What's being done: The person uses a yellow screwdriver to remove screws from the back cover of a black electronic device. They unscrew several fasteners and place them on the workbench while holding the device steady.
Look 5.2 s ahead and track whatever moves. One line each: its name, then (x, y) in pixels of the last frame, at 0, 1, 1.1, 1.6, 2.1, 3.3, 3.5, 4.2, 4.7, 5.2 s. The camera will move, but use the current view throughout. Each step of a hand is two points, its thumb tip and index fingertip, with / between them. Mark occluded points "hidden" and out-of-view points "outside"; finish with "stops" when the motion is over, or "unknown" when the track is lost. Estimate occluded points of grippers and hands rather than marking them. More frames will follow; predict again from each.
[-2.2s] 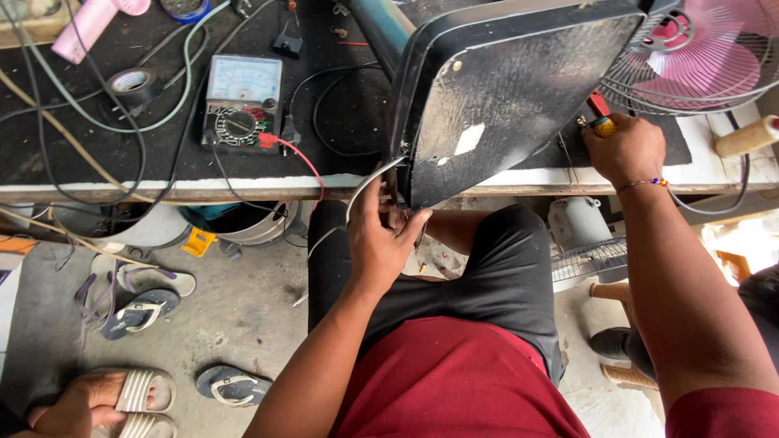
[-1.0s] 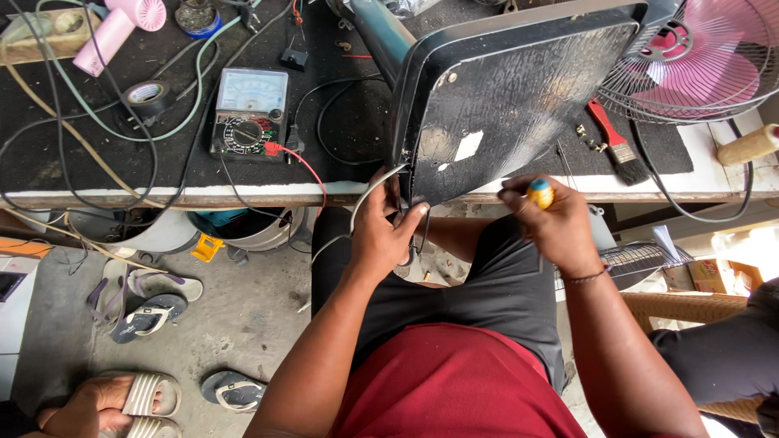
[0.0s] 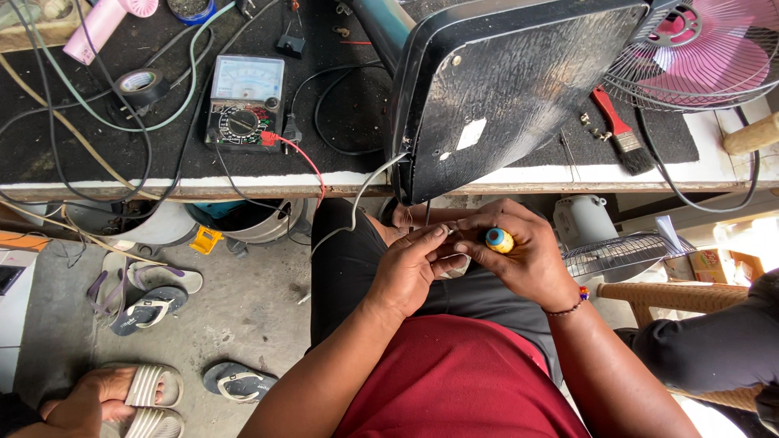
yellow screwdriver: (500, 242) (602, 117) (603, 116) (602, 117) (599, 116) (719, 244) (722, 215) (725, 156) (718, 105) (725, 93)
small metal screw: hidden hidden hidden hidden hidden (533, 187) (564, 194) (629, 84) (635, 27) (632, 22)
left hand: (443, 230)/(451, 226) (469, 257)/(482, 252) (471, 258)/(484, 253) (470, 256)/(483, 252) (474, 257)/(485, 251) (522, 191)/(539, 183) (550, 196)/(570, 188) (620, 92)/(642, 76) (637, 38)/(648, 25) (630, 31)/(642, 24)
right hand: (460, 242)/(461, 224) (587, 125)/(602, 130) (585, 123)/(603, 127) (592, 124)/(607, 131) (586, 124)/(602, 128) outside outside (747, 178)/outside (716, 131)/(760, 115) (719, 116)/(763, 98)

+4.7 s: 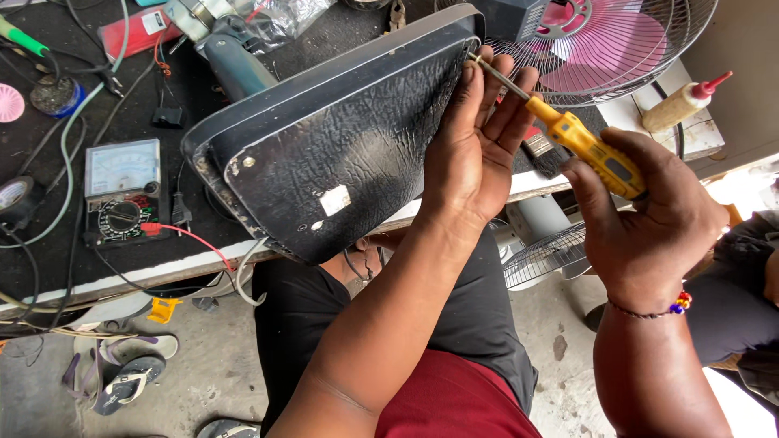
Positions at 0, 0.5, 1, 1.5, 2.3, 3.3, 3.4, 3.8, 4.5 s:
yellow screwdriver: (570, 130) (567, 122) (566, 113) (565, 117) (568, 108) (563, 109) (564, 104) (565, 108) (559, 107)
black fan base with stand: (347, 146) (347, 146) (345, 142) (351, 139) (355, 137) stops
left hand: (472, 72)/(489, 50) (468, 63)/(486, 48) (457, 84)/(436, 15) (445, 54)/(433, 41) (466, 54)/(445, 40) (448, 44)/(449, 42) (455, 46)/(448, 41) (459, 48)/(447, 42) (466, 54)/(442, 40)
right hand: (574, 159)/(611, 137) (568, 145)/(603, 124) (577, 154)/(629, 117) (594, 144)/(633, 123) (597, 136)/(641, 121) (597, 140)/(634, 127) (591, 145)/(642, 115) (586, 142)/(633, 113) (585, 149)/(622, 118)

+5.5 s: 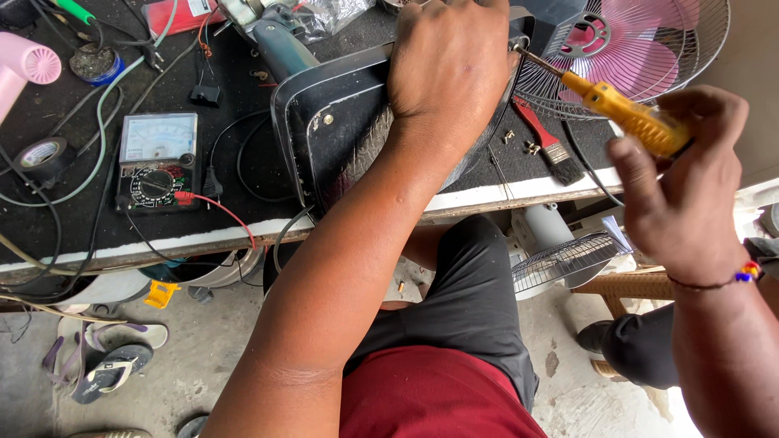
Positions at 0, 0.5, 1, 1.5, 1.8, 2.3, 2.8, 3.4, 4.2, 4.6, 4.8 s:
yellow screwdriver: (605, 101) (599, 107) (672, 115) (532, 138) (524, 130) (564, 204) (540, 246) (557, 227) (535, 237) (527, 237) (525, 228)
left hand: (512, 53)/(496, 33) (508, 52)/(496, 32) (504, 46)/(500, 41) (500, 45)/(498, 32) (490, 41)/(498, 34) (523, 202)/(531, 176) (478, 227)/(482, 219) (481, 195)/(489, 187) (482, 185)/(490, 179) (485, 184)/(491, 177) (479, 180)/(487, 173)
right hand: (634, 135)/(668, 115) (615, 139)/(648, 113) (720, 122)/(727, 116) (521, 140)/(516, 129) (509, 135)/(518, 131) (523, 190)/(527, 205) (511, 229)/(506, 236) (593, 234)/(586, 228) (568, 243)/(553, 234) (545, 245)/(529, 246) (540, 238)/(529, 240)

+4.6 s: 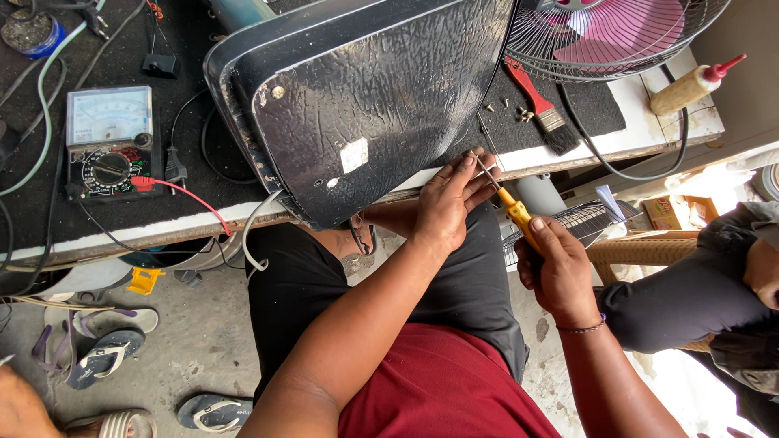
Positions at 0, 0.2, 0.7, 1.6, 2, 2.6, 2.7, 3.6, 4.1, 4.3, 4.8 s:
yellow screwdriver: (517, 212) (516, 202) (514, 188) (509, 187) (508, 187) (512, 183) (512, 182) (515, 178) (511, 180) (511, 182) (514, 176)
small metal screw: (472, 152) (467, 147) (459, 141) (457, 141) (456, 140) (460, 139) stops
left hand: (473, 156)/(480, 148) (467, 152)/(476, 143) (460, 147)/(469, 138) (490, 157)/(497, 155) (491, 154)/(493, 160) (344, 118)/outside (333, 122)/(253, 5) (342, 125)/(258, 15) stops
right hand: (537, 220)/(520, 220) (532, 213)/(520, 214) (526, 196)/(519, 194) (526, 205)/(536, 193) (519, 208)/(546, 192) (532, 204)/(547, 195) (536, 197)/(543, 201) (545, 190)/(543, 198) (531, 201)/(547, 195) (529, 205)/(548, 190) (543, 190)/(540, 202)

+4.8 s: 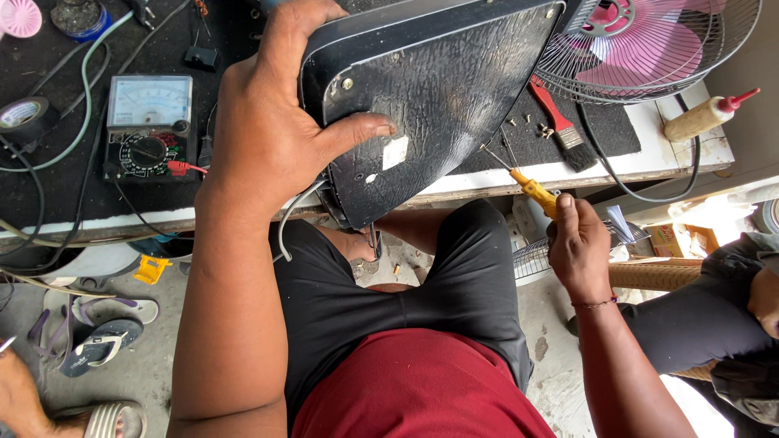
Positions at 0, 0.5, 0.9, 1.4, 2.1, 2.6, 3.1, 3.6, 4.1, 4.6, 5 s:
yellow screwdriver: (532, 189) (529, 193) (533, 190) (529, 190) (527, 191) (572, 121) (537, 110) (562, 196) (420, 210) (422, 196) (421, 197)
black fan base with stand: (428, 103) (427, 104) (427, 104) (429, 107) (430, 106) (433, 104) (441, 98) stops
left hand: (386, 125)/(336, 18) (387, 125)/(333, 19) (386, 125)/(331, 20) (388, 128)/(331, 22) (388, 127)/(329, 20) (379, 155)/(263, 32) (350, 204)/(297, 122) (352, 208)/(296, 132) (349, 205)/(288, 126) (354, 196)/(307, 136) (353, 184)/(305, 138)
right hand: (561, 203)/(556, 215) (547, 215)/(559, 207) (552, 206)/(564, 202) (533, 214)/(551, 198) (530, 199)/(542, 219) (551, 139)/(562, 143) (532, 121)/(544, 123) (524, 199)/(519, 191) (379, 211)/(394, 203) (377, 208)/(398, 199) (376, 208)/(397, 197)

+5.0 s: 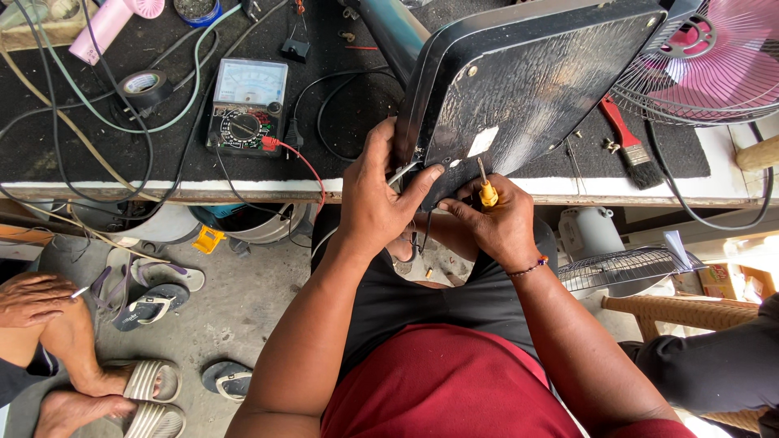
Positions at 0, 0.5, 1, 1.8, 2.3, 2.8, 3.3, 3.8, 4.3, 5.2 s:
yellow screwdriver: (488, 192) (487, 193) (533, 187) (502, 178) (510, 162) (511, 150) (521, 171) (635, 182) (632, 133) (654, 135)
small metal screw: hidden hidden (475, 177) (444, 165) (443, 162) (448, 160) hidden hidden hidden hidden
right hand: (443, 198)/(464, 190) (442, 199)/(464, 190) (478, 177)/(480, 165) (450, 169)/(456, 162) (445, 164)/(465, 159) (449, 164)/(474, 164) (471, 185)/(490, 176) (600, 172)/(604, 166) (622, 144)/(625, 132) (629, 144)/(634, 128)

